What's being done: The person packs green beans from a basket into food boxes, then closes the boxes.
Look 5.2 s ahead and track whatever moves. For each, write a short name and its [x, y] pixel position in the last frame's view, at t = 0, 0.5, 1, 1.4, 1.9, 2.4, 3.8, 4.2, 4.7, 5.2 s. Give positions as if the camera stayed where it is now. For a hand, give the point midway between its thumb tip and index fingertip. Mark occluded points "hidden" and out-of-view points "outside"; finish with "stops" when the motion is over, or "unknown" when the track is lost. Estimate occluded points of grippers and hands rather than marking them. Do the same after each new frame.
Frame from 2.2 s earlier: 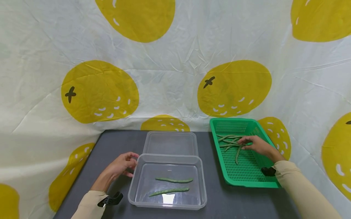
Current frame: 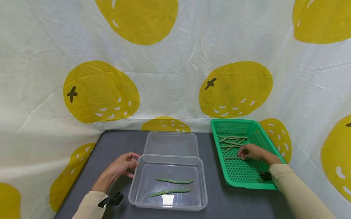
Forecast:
green bean: [235, 158] [235, 157] [235, 152] [233, 150] [231, 148] [228, 146] [212, 147] [206, 150] [201, 154] [196, 156]
right hand: [245, 158] [246, 158] [246, 157] [244, 155] [243, 154] [238, 152] [224, 152] [218, 155] [211, 157] [206, 160]

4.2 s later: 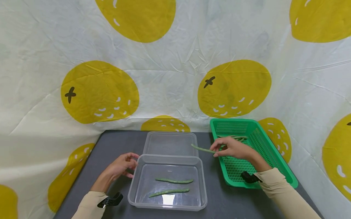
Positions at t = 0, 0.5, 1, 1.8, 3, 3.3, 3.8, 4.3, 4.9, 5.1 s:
green bean: [206, 150] [201, 154] [196, 156] [188, 161] [179, 167] [177, 168] [176, 185] stops
right hand: [218, 155] [211, 157] [206, 160] [199, 165] [190, 171] [188, 172] [189, 172] [197, 166] [211, 153] [217, 149]

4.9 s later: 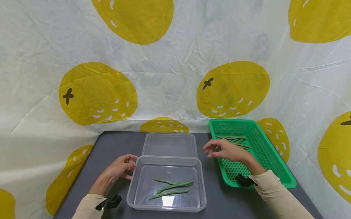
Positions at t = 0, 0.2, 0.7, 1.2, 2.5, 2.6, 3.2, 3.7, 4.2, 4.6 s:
green bean: [232, 147] [232, 147] [232, 147] [232, 147] [232, 148] [232, 149] [231, 146] [230, 142] [221, 142] [209, 147]
right hand: [210, 154] [216, 150] [227, 144] [234, 143] [240, 151] [240, 151] [239, 148] [239, 146] [230, 148] [220, 151]

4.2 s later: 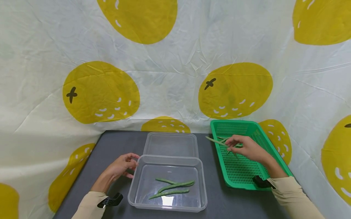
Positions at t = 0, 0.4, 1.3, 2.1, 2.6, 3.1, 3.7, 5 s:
green bean: [222, 143] [210, 147] [188, 156] [174, 174] stops
right hand: [231, 149] [220, 152] [199, 160] [194, 166] [203, 160] [217, 149] [229, 142] [241, 146]

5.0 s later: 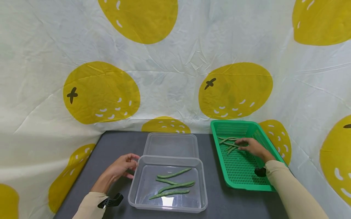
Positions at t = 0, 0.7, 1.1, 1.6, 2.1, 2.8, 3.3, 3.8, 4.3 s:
green bean: [236, 146] [237, 150] [236, 149] [233, 145] [224, 144] [210, 151] [202, 155] [193, 160] [186, 170]
right hand: [241, 146] [244, 151] [242, 151] [238, 147] [230, 148] [215, 154] [206, 159] [198, 164] [192, 167]

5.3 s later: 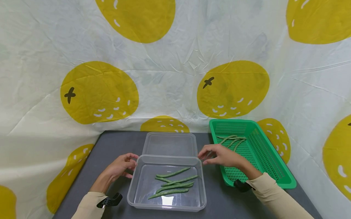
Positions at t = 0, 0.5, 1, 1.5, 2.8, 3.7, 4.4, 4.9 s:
right hand: [206, 162] [218, 150] [230, 144] [236, 144] [240, 149] [243, 154] [243, 153] [242, 151]

